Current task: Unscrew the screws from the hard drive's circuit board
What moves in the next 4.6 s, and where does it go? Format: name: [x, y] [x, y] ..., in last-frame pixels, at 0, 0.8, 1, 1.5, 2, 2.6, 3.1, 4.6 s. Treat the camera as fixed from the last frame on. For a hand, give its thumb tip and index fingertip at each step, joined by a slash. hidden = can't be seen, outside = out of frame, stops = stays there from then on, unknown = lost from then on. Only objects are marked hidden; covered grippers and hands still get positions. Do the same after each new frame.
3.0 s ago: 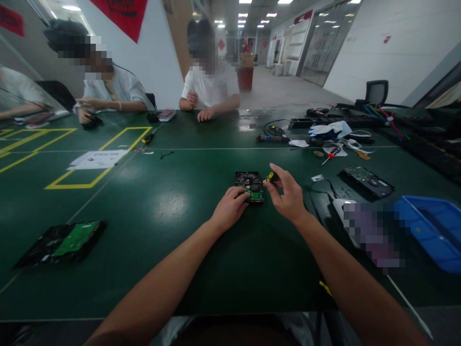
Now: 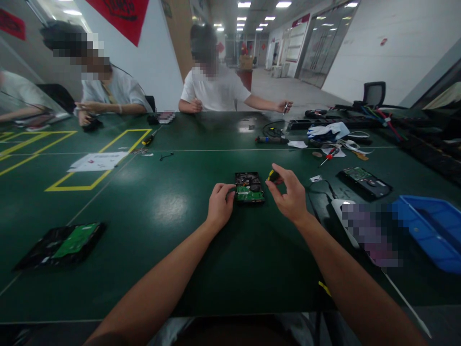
left hand: [232, 192]/[236, 186] [242, 195]/[239, 189] [246, 200]/[242, 189] stops
right hand: [270, 184]/[273, 164] [270, 183]/[276, 163] [273, 182]/[278, 161] [271, 183]/[276, 164] [272, 183]/[278, 162] [272, 184]/[278, 163] [274, 183]/[281, 161] [276, 181]/[284, 160]

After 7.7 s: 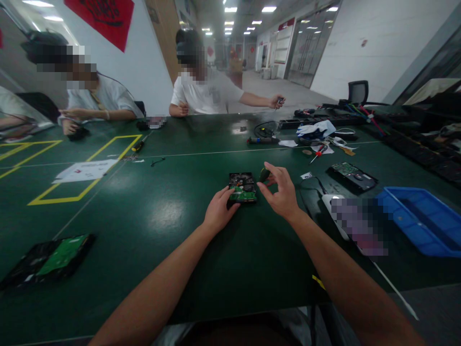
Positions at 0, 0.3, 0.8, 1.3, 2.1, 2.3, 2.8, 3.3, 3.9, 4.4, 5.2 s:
black and yellow screwdriver: [264, 176] [264, 174] [265, 176] [266, 176] [267, 176] [268, 175] [268, 174] [270, 170] [272, 171] [269, 171] [267, 166]
right hand: [263, 184]/[265, 162] [264, 183]/[266, 161] [262, 183]/[267, 163] [262, 182]/[268, 163] [263, 182]/[269, 163] [265, 182]/[272, 162] [265, 181]/[271, 161] [267, 178]/[275, 159] [268, 177]/[275, 158] [266, 179]/[271, 159] [267, 169]/[267, 155]

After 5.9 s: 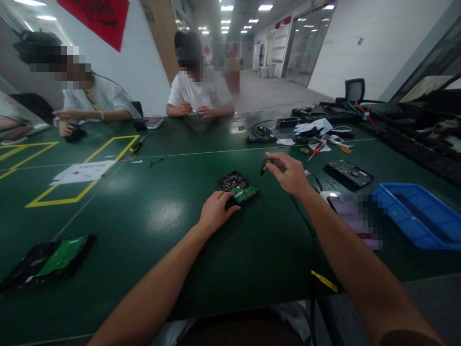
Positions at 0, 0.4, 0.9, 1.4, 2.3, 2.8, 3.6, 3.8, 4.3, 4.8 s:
left hand: [238, 206]/[234, 195] [238, 206]/[234, 195] [239, 206]/[235, 195] [239, 206]/[234, 195] [228, 199]/[232, 194] [228, 198]/[232, 196] [228, 198]/[233, 195] [229, 197]/[233, 195] [232, 199]/[230, 199] [234, 200]/[233, 196]
right hand: [269, 165]/[266, 154] [267, 168]/[268, 152] [267, 170]/[273, 153] [264, 174]/[269, 155] stops

